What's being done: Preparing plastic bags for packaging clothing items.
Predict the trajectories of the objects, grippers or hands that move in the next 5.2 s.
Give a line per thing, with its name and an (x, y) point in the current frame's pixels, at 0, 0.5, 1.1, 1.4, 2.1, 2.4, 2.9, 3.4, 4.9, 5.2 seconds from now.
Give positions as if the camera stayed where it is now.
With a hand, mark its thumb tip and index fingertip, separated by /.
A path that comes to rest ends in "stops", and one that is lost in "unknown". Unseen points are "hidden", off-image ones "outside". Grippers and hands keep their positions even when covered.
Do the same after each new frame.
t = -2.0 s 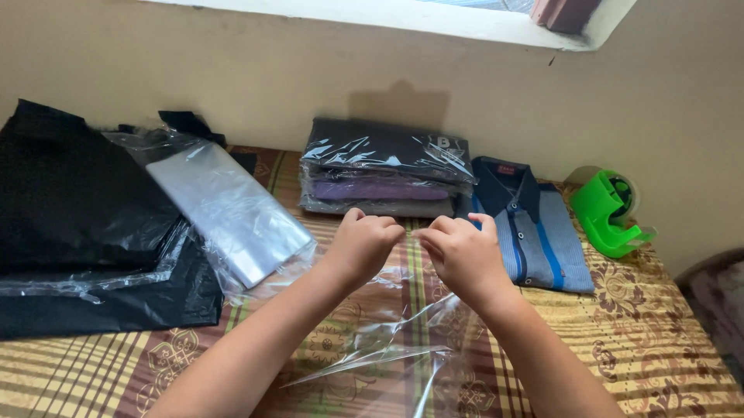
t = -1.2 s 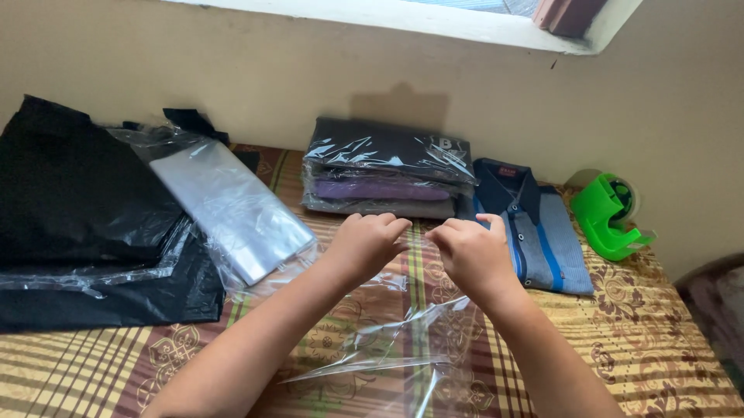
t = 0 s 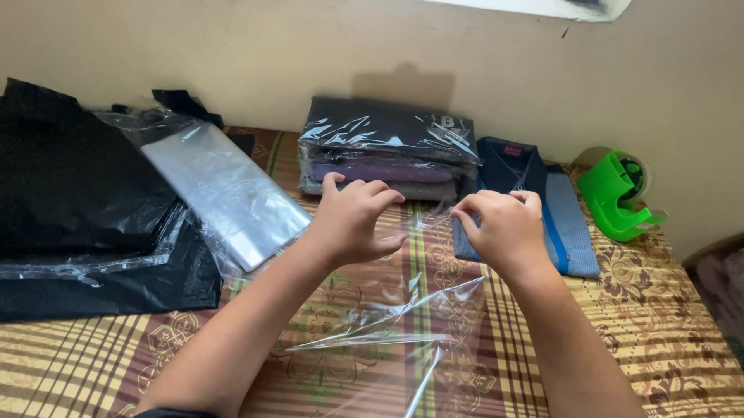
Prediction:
left hand: (396, 234)/(397, 199) (385, 215)/(389, 204) (383, 215)/(381, 213) (385, 220)/(379, 217) (351, 203)/(367, 169) (387, 216)/(391, 202) (390, 207)/(386, 208) (396, 231)/(393, 192) (390, 226)/(388, 177) (380, 224)/(385, 189)
right hand: (458, 214)/(460, 213) (461, 215)/(461, 213) (466, 215)/(464, 213) (466, 215)/(464, 214) (467, 215)/(465, 213) (462, 219)/(462, 216) (458, 219)/(458, 219) (472, 213)/(471, 210) (484, 209)/(487, 207) (488, 208)/(491, 208)

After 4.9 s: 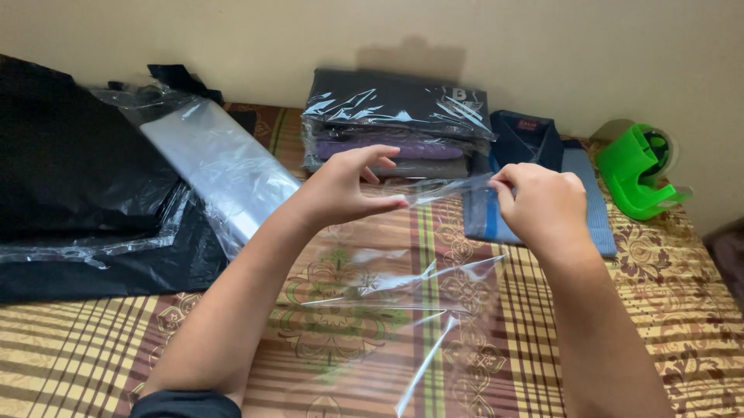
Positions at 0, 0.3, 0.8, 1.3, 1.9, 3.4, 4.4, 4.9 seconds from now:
clear plastic bag: (395, 290) (397, 290) (399, 289) (400, 289) (398, 287) (394, 280) stops
left hand: (400, 205)/(398, 154) (390, 203)/(394, 167) (370, 186)/(378, 183) (380, 181)/(385, 153) (391, 176)/(387, 162) (368, 162)/(370, 140) (344, 147)/(347, 146) (345, 149)/(350, 158)
right hand: (499, 187)/(502, 185) (503, 186)/(506, 186) (506, 187)/(508, 188) (510, 187)/(511, 187) (504, 190)/(505, 191) (496, 184)/(499, 188) (493, 164)/(491, 172) (498, 174)/(494, 177)

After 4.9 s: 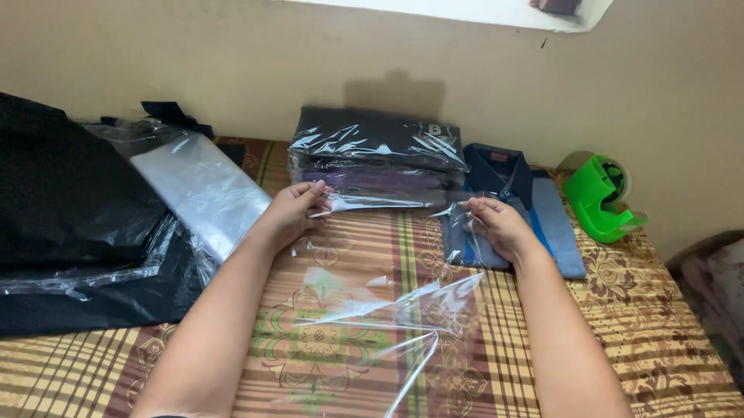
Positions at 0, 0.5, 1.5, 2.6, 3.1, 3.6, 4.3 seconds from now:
left hand: (323, 182)/(329, 191) (325, 187)/(330, 186) (336, 198)/(332, 201) (328, 188)/(327, 180) (333, 189)/(333, 195) (336, 196)/(334, 197) (326, 188)/(332, 187)

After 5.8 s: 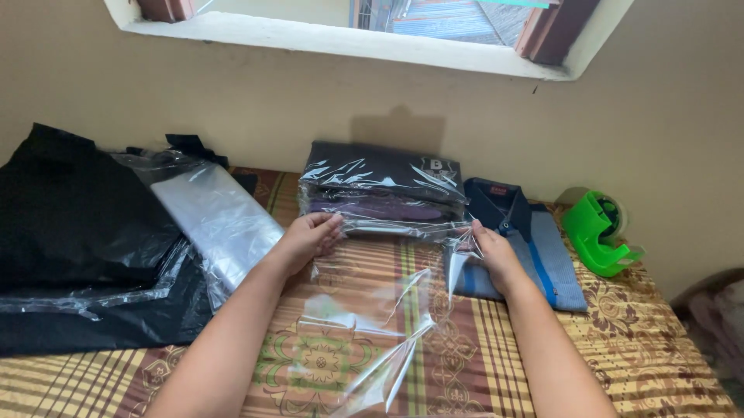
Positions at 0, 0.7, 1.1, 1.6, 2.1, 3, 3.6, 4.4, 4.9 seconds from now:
clear plastic bag: (374, 319) (375, 313) (373, 311) (372, 302) (373, 313) (372, 318) (378, 317) (395, 141) (404, 215)
left hand: (338, 218)/(338, 218) (334, 220)/(339, 212) (334, 206)/(334, 212) (337, 202)/(350, 217) (347, 223)/(341, 224) (346, 219)/(345, 216) (347, 219)/(349, 214) (284, 93)/(290, 101) (273, 301)/(278, 288)
right hand: (474, 224)/(465, 228) (467, 224)/(462, 228) (469, 218)/(463, 228) (465, 218)/(460, 216) (460, 223)/(456, 232) (454, 232)/(449, 222) (470, 215)/(465, 218) (557, 76)/(558, 65) (560, 258)/(567, 254)

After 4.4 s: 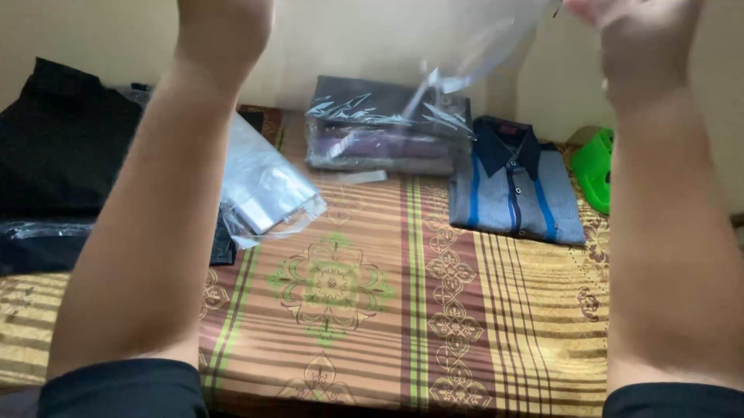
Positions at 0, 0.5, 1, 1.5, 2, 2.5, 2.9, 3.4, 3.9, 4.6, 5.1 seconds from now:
clear plastic bag: (413, 58) (419, 123) (401, 186) (386, 242) (385, 252) (380, 252) (384, 263) (371, 301) (397, 314) (407, 307) (401, 255)
left hand: (306, 3)/(311, 14) (299, 197)/(304, 184) (314, 282)/(322, 275) (282, 325)/(312, 307) (299, 307)/(301, 298) (303, 306)/(309, 300) (304, 345)/(310, 325) (391, 241)/(395, 213) (428, 233)/(431, 194) (398, 251)/(421, 251) (330, 385)/(391, 317)
right hand: outside (562, 173)/(569, 168) (497, 259)/(500, 257) (505, 325)/(498, 320) (506, 340)/(499, 286) (483, 277)/(481, 278) (490, 303)/(483, 297) (498, 378)/(488, 374) (517, 396)/(508, 392) (521, 340)/(516, 339) (481, 181)/(483, 184)

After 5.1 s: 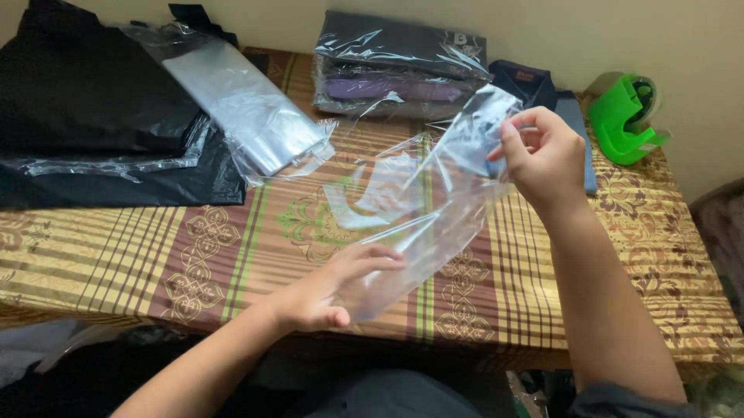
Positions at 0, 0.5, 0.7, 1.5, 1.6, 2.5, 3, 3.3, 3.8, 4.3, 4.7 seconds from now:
clear plastic bag: (418, 203) (410, 158) (406, 157) (407, 175) (405, 172) (395, 177) stops
left hand: (345, 326)/(406, 267) (350, 168)/(346, 167) (342, 140)/(342, 139) (336, 144)/(335, 121) (334, 141)/(335, 122) (321, 132)/(325, 125) (309, 122)/(325, 139) (334, 140)/(335, 139) (329, 134)/(335, 142) (334, 134)/(333, 137) (330, 130)/(336, 140)
right hand: (505, 128)/(507, 131) (516, 96)/(512, 99) (496, 133)/(492, 134) (500, 148)/(492, 142) (501, 144)/(493, 143) (485, 141)/(479, 152) (491, 149)/(474, 148) (475, 149)/(473, 143) (491, 142)/(466, 155) (468, 167)/(466, 150) (484, 147)/(467, 135)

